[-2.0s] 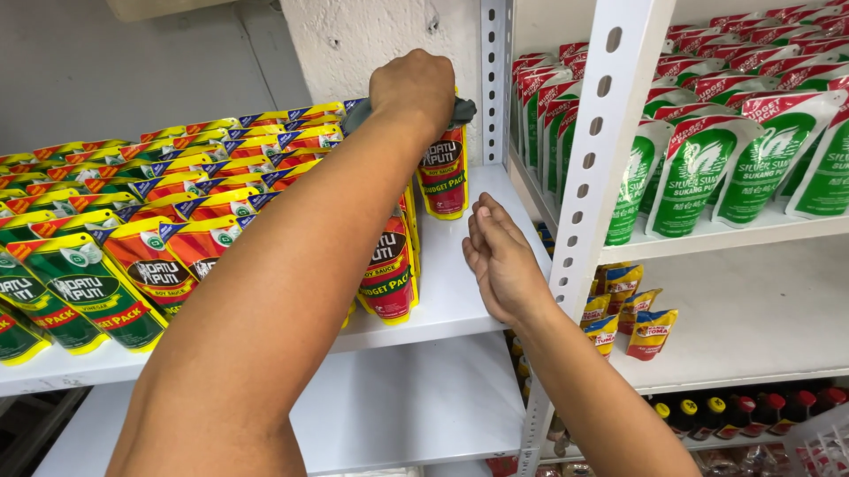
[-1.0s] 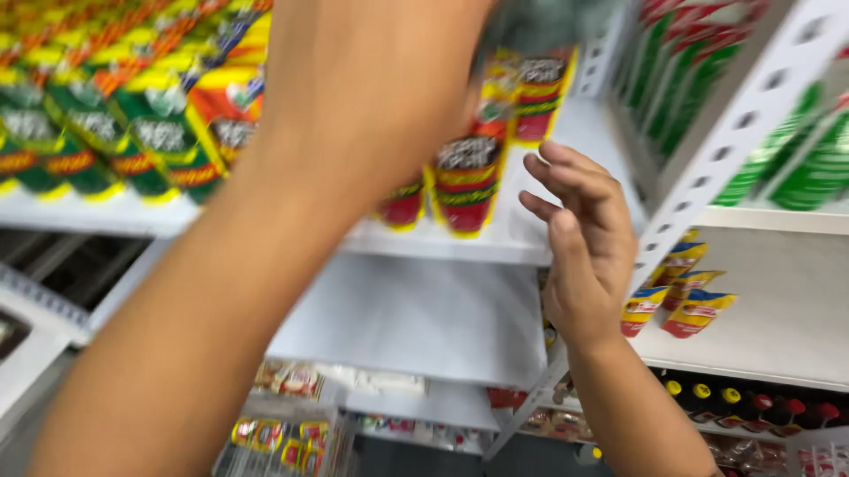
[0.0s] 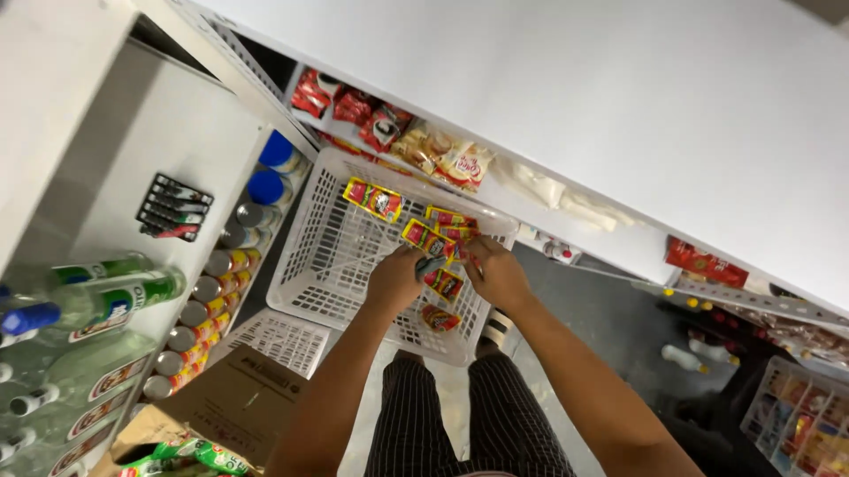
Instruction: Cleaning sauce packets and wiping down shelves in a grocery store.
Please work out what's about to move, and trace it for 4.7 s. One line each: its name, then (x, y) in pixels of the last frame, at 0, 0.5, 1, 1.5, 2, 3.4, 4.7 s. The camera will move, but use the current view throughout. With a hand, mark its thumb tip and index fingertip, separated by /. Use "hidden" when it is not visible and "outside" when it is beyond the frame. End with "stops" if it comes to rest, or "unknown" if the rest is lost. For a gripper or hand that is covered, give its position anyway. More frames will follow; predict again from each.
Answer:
gray cleaning cloth: (427, 266) (398, 250) (427, 260) (452, 352) (533, 339) (404, 329) (569, 297)
red Datu Puti soy sauce pouch: (428, 240) (440, 243) (428, 240) (468, 267) (460, 263) (508, 263) (470, 349)
left hand: (420, 274)/(423, 256) (431, 250)/(434, 245) (421, 272)/(418, 257) (456, 356)/(449, 324) (536, 347)/(534, 276) (432, 341)/(433, 289) (534, 345)/(530, 214)
right hand: (465, 261)/(463, 247) (463, 275)/(463, 258) (465, 267)/(469, 249) (508, 254)/(455, 228) (509, 281)/(443, 259) (624, 271)/(505, 181) (509, 357)/(464, 264)

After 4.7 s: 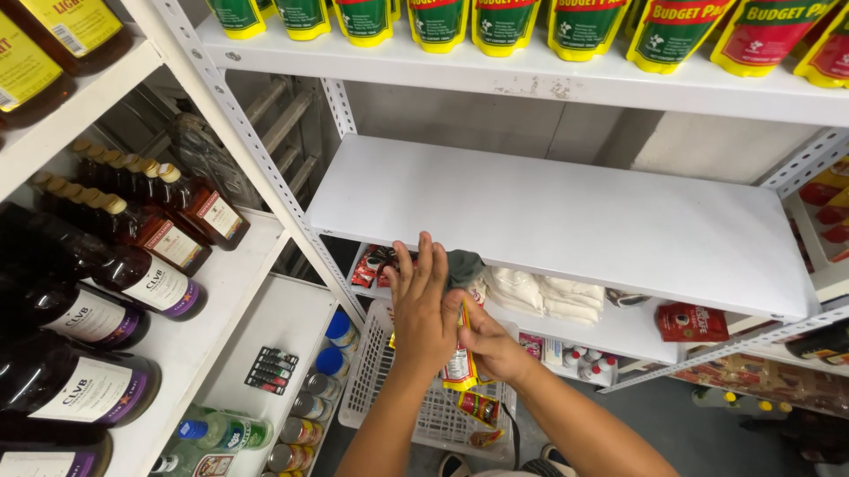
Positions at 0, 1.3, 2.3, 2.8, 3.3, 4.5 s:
gray cleaning cloth: (462, 268) (641, 282) outside outside outside outside
red Datu Puti soy sauce pouch: (458, 347) (747, 280) outside outside outside outside
left hand: (455, 289)/(438, 242) (672, 276)/(660, 275) outside outside outside outside
right hand: (468, 327)/(441, 297) (738, 289)/(732, 263) outside outside outside outside

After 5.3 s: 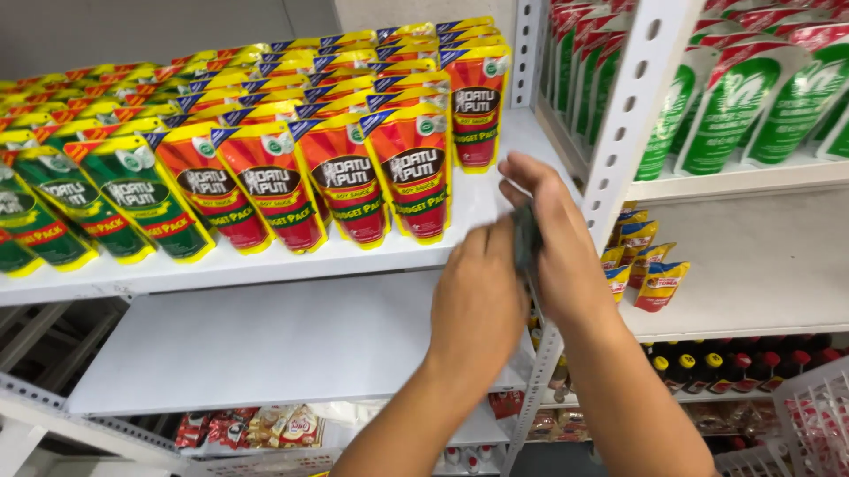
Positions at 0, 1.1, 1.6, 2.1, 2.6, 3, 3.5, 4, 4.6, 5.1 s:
gray cleaning cloth: (525, 236) outside outside outside outside (197, 469) (149, 430) outside outside outside
red Datu Puti soy sauce pouch: outside outside outside outside (235, 476) outside outside (182, 473) (163, 470) (200, 457)
left hand: (504, 270)/(504, 224) outside outside outside outside outside/(171, 442) (120, 437)/(146, 409) outside/(180, 459) outside outside
right hand: (549, 181)/(510, 161) outside outside outside (252, 444)/(248, 435) (233, 474)/(202, 476) outside (203, 456)/(213, 422) (185, 432)/(202, 389) (227, 429)/(202, 421)

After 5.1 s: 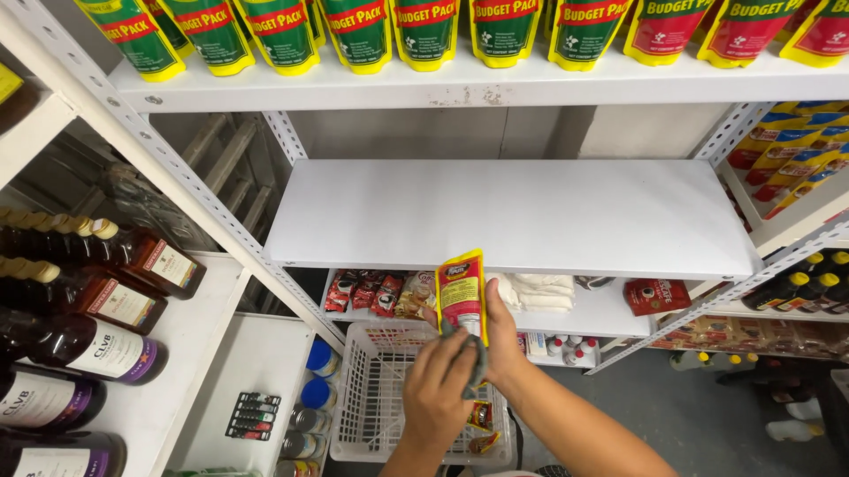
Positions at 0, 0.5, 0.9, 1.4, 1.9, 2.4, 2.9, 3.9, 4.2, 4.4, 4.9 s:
gray cleaning cloth: (474, 358) (480, 349) (456, 320) (417, 298) (362, 329) (425, 333) (584, 260) outside outside outside outside
red Datu Puti soy sauce pouch: (462, 305) (445, 309) (458, 354) (452, 384) (460, 335) (462, 311) (663, 227) outside outside outside outside
left hand: (470, 362)/(464, 343) (477, 382)/(456, 318) (474, 344)/(440, 298) (410, 306)/(413, 281) (351, 315)/(366, 312) (445, 327)/(437, 324) (608, 245)/(597, 249) outside outside outside outside
right hand: (498, 280)/(449, 275) (488, 301)/(430, 300) (503, 324)/(444, 307) (451, 389)/(421, 335) (486, 311)/(451, 283) (484, 323)/(476, 272) (660, 281)/(693, 210) outside outside outside outside

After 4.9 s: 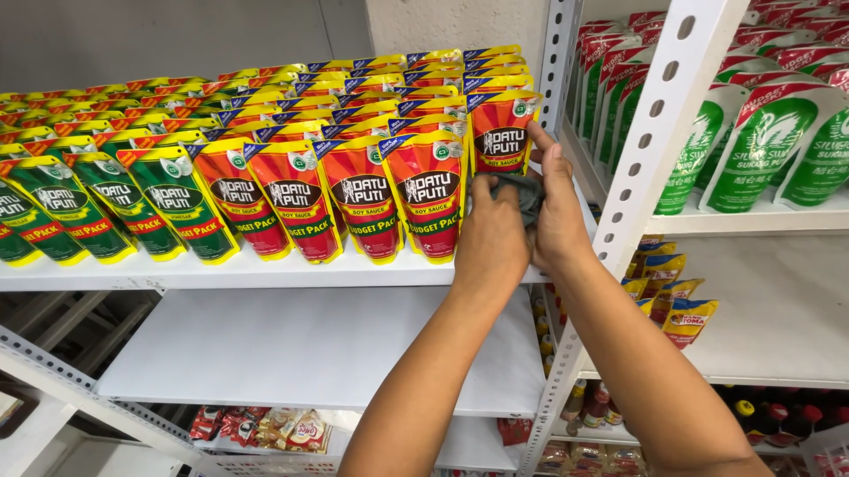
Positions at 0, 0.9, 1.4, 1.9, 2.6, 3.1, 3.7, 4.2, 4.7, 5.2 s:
gray cleaning cloth: (520, 195) (487, 389) outside outside outside outside (182, 467) (192, 427) (196, 431) outside
red Datu Puti soy sauce pouch: (504, 140) (473, 168) stops
red Datu Puti soy sauce pouch: hidden hidden hidden outside outside (256, 476) (208, 454) outside (237, 445) (230, 425)
left hand: (520, 224)/(510, 194) (478, 425)/(473, 378) outside outside outside outside outside/(177, 452) (181, 435)/(197, 395) (186, 447)/(190, 404) outside/(222, 469)
right hand: (562, 147)/(527, 126) (481, 366)/(491, 312) outside/(273, 465) outside outside (257, 437)/(244, 442) (227, 414)/(195, 431) (214, 460)/(213, 454) (239, 403)/(223, 387) (251, 379)/(230, 364)

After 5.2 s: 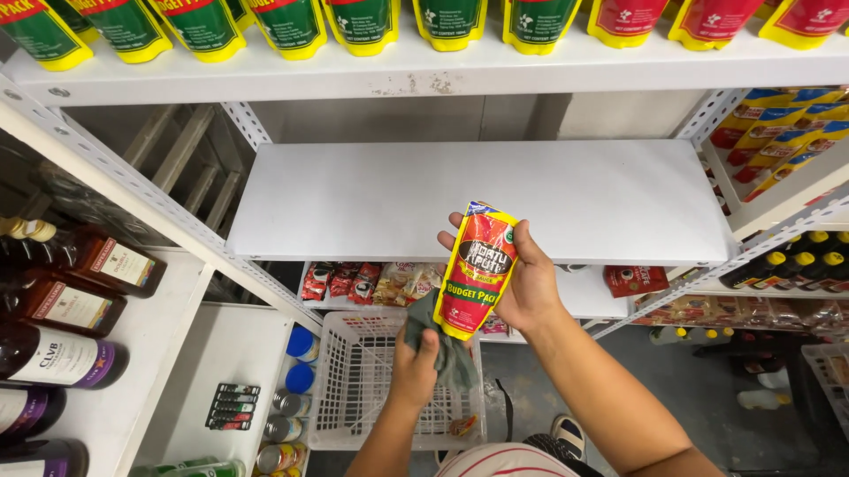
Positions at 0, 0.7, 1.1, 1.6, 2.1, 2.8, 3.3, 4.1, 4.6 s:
gray cleaning cloth: (435, 339) (457, 318) (484, 261) (403, 234) (534, 268) outside outside outside outside
red Datu Puti soy sauce pouch: (476, 270) (474, 285) (485, 334) (485, 324) (599, 229) outside outside outside outside
left hand: (439, 329)/(445, 314) (468, 334)/(434, 277) (495, 282)/(458, 228) (413, 242)/(403, 223) (560, 267)/(542, 253) outside outside outside outside
right hand: (526, 218)/(473, 206) (513, 258)/(455, 246) (515, 287)/(458, 265) (509, 294)/(471, 259) (632, 271)/(600, 193) outside outside outside outside

